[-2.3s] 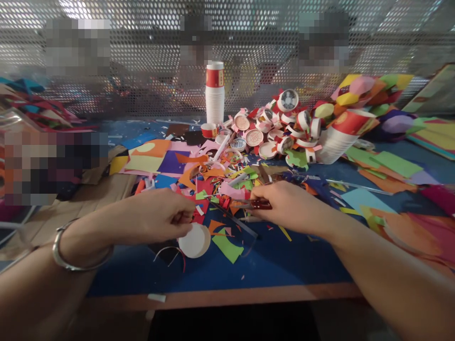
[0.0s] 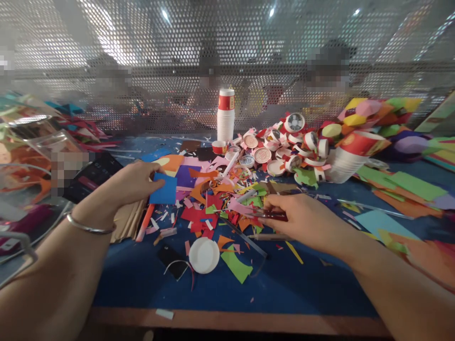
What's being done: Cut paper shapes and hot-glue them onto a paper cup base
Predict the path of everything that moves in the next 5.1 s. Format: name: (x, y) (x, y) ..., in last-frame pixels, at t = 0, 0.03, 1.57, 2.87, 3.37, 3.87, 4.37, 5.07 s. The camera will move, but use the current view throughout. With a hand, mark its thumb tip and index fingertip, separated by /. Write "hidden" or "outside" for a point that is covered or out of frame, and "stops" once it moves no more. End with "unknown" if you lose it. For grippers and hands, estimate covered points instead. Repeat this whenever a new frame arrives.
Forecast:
purple paper sheet: (188, 176) (188, 176) (191, 172) (224, 189) (226, 188) (232, 195) (231, 195) (232, 200)
small red-handled snips: (267, 215) (267, 214) (272, 205) (261, 187) (262, 187) (260, 188) (259, 189) (257, 194)
left hand: (166, 180)/(165, 177) (165, 181)/(164, 178) (175, 152)/(181, 151) (222, 192)/(219, 198) (223, 192)/(223, 196) (228, 198)/(227, 201) (230, 198)/(229, 200) (228, 194)/(228, 205)
right hand: (261, 218)/(271, 219) (261, 218)/(271, 219) (256, 207)/(266, 212) (262, 192)/(264, 206) (258, 194)/(262, 206) (256, 198)/(263, 212) (256, 198)/(268, 215) (256, 199)/(266, 217)

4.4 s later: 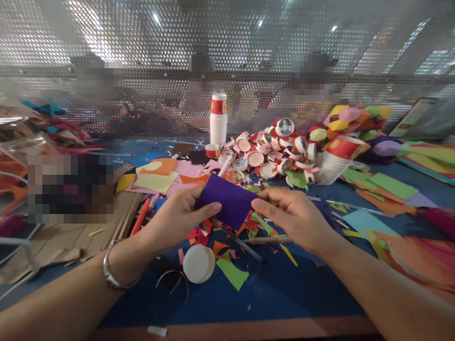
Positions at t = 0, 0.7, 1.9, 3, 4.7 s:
purple paper sheet: (227, 201) (227, 206) (234, 224) (239, 228) (159, 185)
left hand: (225, 204)/(224, 206) (223, 199)/(223, 210) (232, 212)/(227, 230) (234, 210)/(232, 225) (162, 176)/(161, 161)
right hand: (251, 203)/(263, 219) (251, 204)/(261, 222) (245, 214)/(253, 226) (241, 215)/(245, 223) (248, 204)/(253, 223)

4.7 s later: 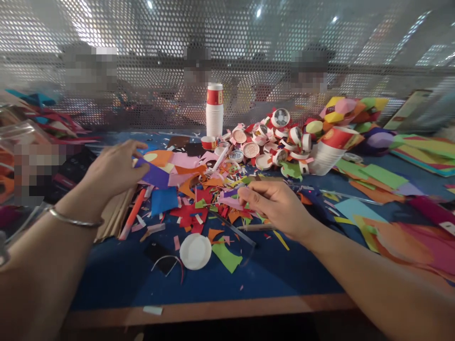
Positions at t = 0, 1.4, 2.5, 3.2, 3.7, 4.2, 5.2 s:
narrow purple paper strip: (231, 193) (223, 191) (226, 205) (229, 209) (229, 206) (230, 205) (225, 192)
left hand: (155, 166)/(154, 151) (224, 193)/(222, 195) (240, 218)/(234, 230) (247, 223)/(241, 233) (241, 218)/(224, 229) (239, 219)/(225, 231) (220, 197)/(207, 216)
right hand: (240, 191)/(246, 210) (240, 192)/(243, 196) (234, 200)/(239, 213) (230, 204)/(237, 217) (235, 198)/(245, 215) (238, 196)/(242, 215) (242, 191)/(245, 212)

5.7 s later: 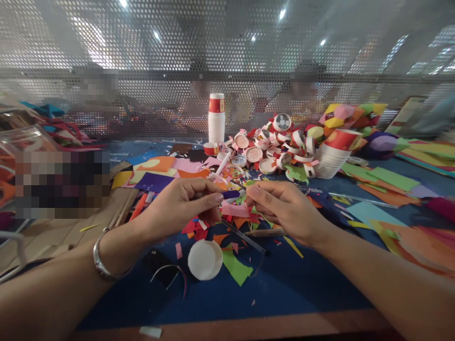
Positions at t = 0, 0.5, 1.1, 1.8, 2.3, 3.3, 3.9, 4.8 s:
narrow purple paper strip: (230, 194) (232, 210) (213, 194) (214, 198) (212, 173) hidden (259, 255) (254, 256)
small red-handled snips: hidden (244, 189) (250, 198) hidden hidden (263, 214) stops
clear plastic pen: (247, 240) (247, 240) (247, 240) (232, 249) (221, 256) (341, 259) (322, 261) (312, 258)
left hand: (224, 197)/(226, 203) (237, 215)/(232, 220) (221, 187)/(214, 190) (213, 182)/(214, 179) (203, 173)/(200, 162) (271, 320)/(271, 270) (274, 333)/(277, 289) (262, 300)/(274, 286)
right hand: (248, 187)/(249, 209) (242, 197)/(251, 208) (242, 205)/(249, 207) (234, 233)/(226, 231) (232, 235)/(225, 233) (304, 255)/(303, 251) (289, 259)/(285, 253) (286, 256)/(279, 253)

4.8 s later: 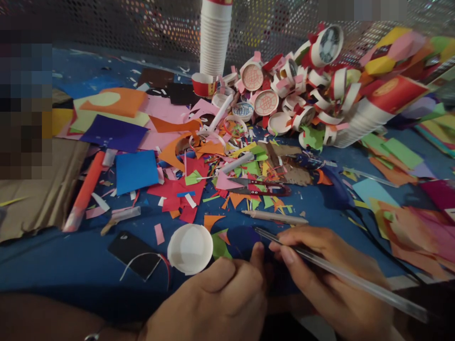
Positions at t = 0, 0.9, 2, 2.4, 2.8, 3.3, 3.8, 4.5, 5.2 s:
left hand: (256, 294)/(265, 268) (257, 296)/(263, 271) (260, 298)/(261, 274) stops
right hand: (289, 248)/(282, 246) (289, 252)/(281, 250) (288, 254)/(280, 256) (288, 252)/(280, 253) (289, 253)/(281, 255) (290, 255)/(281, 254) (289, 252)/(280, 253) (292, 252)/(283, 250) (291, 251)/(283, 250)

